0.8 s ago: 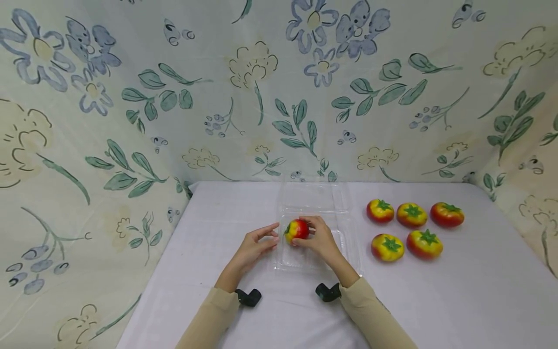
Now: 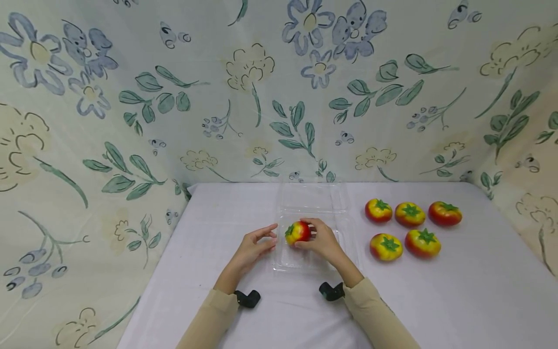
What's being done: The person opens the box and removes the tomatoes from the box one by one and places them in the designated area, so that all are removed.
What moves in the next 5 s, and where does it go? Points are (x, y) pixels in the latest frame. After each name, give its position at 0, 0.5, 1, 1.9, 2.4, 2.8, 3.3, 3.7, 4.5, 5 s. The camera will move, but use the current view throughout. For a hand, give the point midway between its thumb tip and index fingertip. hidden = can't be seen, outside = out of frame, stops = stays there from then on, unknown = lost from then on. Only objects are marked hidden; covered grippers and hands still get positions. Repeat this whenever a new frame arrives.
red and yellow tomato: (298, 233) (301, 229) (306, 228) (322, 226) (331, 224) (342, 223) (354, 225) (369, 223) (400, 220) (419, 219)
right hand: (303, 232) (306, 228) (314, 227) (331, 224) (342, 222) (352, 222) (366, 223) (382, 222) (414, 219) (434, 218)

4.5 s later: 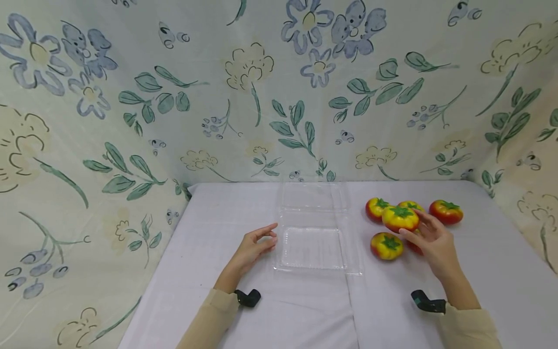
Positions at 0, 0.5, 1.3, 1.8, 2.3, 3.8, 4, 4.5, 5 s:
red and yellow tomato: (400, 219) (420, 218) (444, 221) (455, 227) (459, 231) (457, 239) stops
right hand: (415, 218) (435, 217) (459, 221) (469, 227) (474, 232) (473, 237) stops

